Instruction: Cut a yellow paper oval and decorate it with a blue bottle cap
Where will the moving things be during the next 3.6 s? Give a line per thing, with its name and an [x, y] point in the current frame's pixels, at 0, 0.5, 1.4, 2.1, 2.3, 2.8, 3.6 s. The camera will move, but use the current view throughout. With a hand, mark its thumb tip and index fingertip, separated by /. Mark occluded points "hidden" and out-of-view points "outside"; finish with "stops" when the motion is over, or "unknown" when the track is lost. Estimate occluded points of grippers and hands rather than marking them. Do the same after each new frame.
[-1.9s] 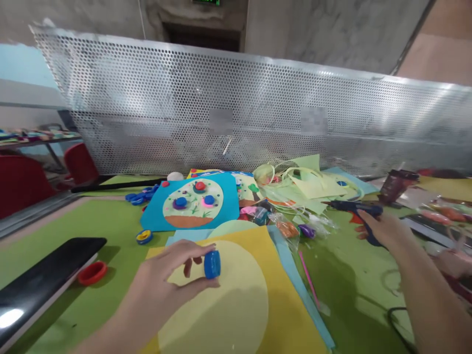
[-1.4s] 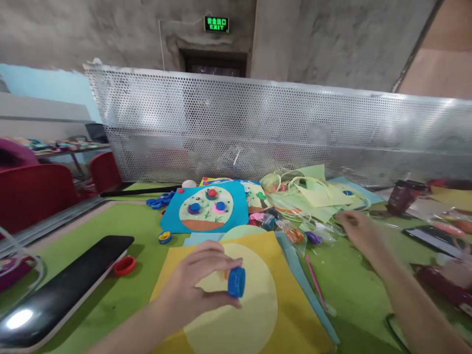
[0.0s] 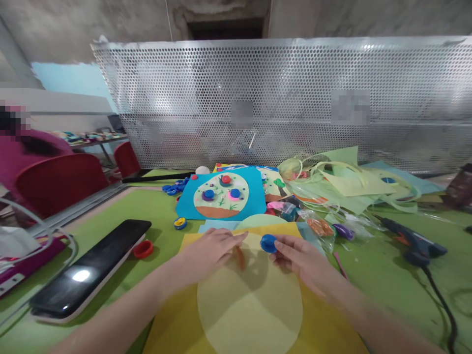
blue bottle cap: [268, 244] [267, 248] [274, 261] [276, 281] stops
brown clay strip: [240, 257] [241, 263] [249, 274] [256, 290] [257, 289] [261, 293] [256, 286]
left hand: [241, 252]/[259, 240] [252, 261]/[260, 238] [259, 278]/[264, 236] [267, 303]/[281, 266] [269, 304]/[282, 265] [274, 305]/[276, 255] [284, 328]/[275, 253]
right hand: [284, 241]/[278, 242] [282, 244]/[276, 243] [287, 273]/[285, 244] [288, 293]/[283, 256] [289, 294]/[284, 256] [291, 298]/[288, 258] [286, 297]/[287, 259]

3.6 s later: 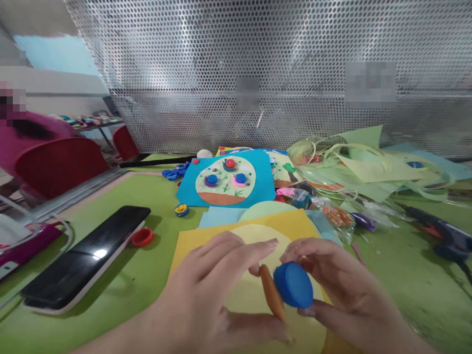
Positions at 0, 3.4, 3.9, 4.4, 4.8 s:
blue bottle cap: [294, 285] [296, 273] [296, 273] [298, 286] [293, 292]
brown clay strip: [271, 293] [274, 269] [274, 270] [276, 281] [269, 288]
right hand: [304, 299]/[309, 257] [319, 277]/[307, 267] [323, 283]/[312, 269] [329, 291]/[312, 284] [321, 293]/[302, 289]

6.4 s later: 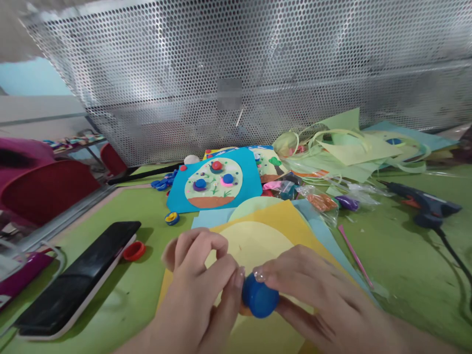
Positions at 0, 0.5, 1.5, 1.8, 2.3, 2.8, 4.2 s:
blue bottle cap: [260, 294] [263, 294] [263, 294] [263, 295] [265, 284] [270, 269] [271, 227]
brown clay strip: [243, 305] [240, 295] [242, 304] [244, 306] [244, 281] [249, 271] [259, 229]
yellow paper sheet with pale yellow oval: [247, 281] [247, 281] [247, 281] [247, 281] [247, 281] [247, 281] [256, 288]
left hand: [237, 266]/[240, 298] [232, 270]/[249, 264] [239, 267]/[238, 293] [240, 265]/[245, 301] [243, 271]/[244, 298] [264, 303]/[238, 309] [243, 267]/[263, 228]
right hand: [291, 298]/[270, 284] [292, 293]/[276, 280] [290, 295]/[276, 281] [292, 292]/[275, 282] [294, 285]/[279, 272] [299, 271]/[285, 250] [286, 234]/[288, 216]

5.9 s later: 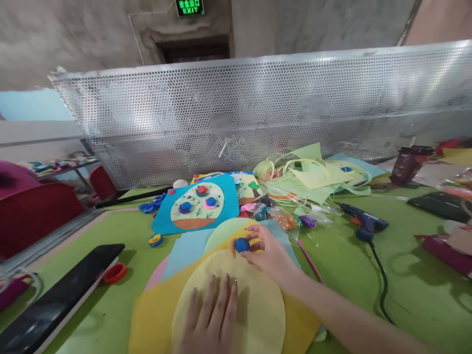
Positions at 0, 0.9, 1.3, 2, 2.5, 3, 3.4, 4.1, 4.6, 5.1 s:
blue bottle cap: [242, 246] [225, 261] [221, 269] [245, 236] [231, 259] [233, 255] [237, 245] [226, 260] [217, 282] [218, 287]
brown clay strip: [232, 248] [212, 264] [212, 273] [230, 239] [216, 260] [219, 257] [224, 245] [213, 261] [206, 290] [206, 295]
yellow paper sheet with pale yellow oval: [229, 307] [225, 295] stops
left hand: [239, 323]/[252, 290] [230, 298]/[234, 304] [240, 300]/[242, 265] unknown
right hand: [254, 251]/[258, 231] [255, 262]/[244, 249] [248, 274]/[244, 254] [262, 246]/[267, 223] [254, 263]/[247, 246] [255, 260]/[246, 244] [258, 254]/[250, 240] [252, 264]/[238, 253] [242, 276]/[229, 273] [242, 287]/[228, 274]

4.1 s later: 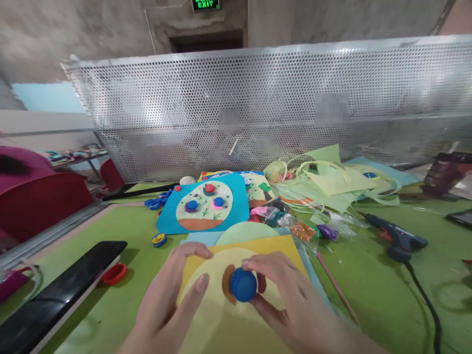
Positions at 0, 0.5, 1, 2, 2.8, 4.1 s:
blue bottle cap: [243, 284] [231, 313] [231, 317] [248, 294] [247, 291] hidden
brown clay strip: [226, 283] [215, 318] [214, 322] [237, 293] [237, 288] hidden
plastic bag of brown clay: [302, 232] [302, 232] [302, 232] [302, 232] [280, 232] [240, 303]
left hand: [213, 275]/[219, 264] [228, 280]/[225, 309] [223, 278]/[217, 304] [229, 270]/[237, 279] [223, 267]/[228, 266] [242, 311]/[249, 345]
right hand: [270, 285]/[254, 271] [259, 300]/[243, 296] [256, 310]/[241, 295] [264, 275]/[274, 298] [292, 238]/[283, 217] [245, 311]/[260, 321]

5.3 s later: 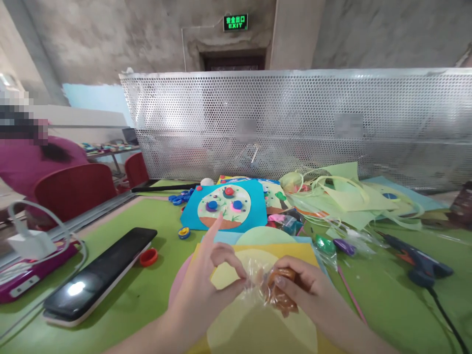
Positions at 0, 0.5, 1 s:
left hand: [253, 273]/[242, 225] [263, 282]/[236, 221] [273, 298]/[243, 226]
right hand: [282, 276]/[283, 288] [280, 284]/[287, 288] [279, 288]/[281, 306]

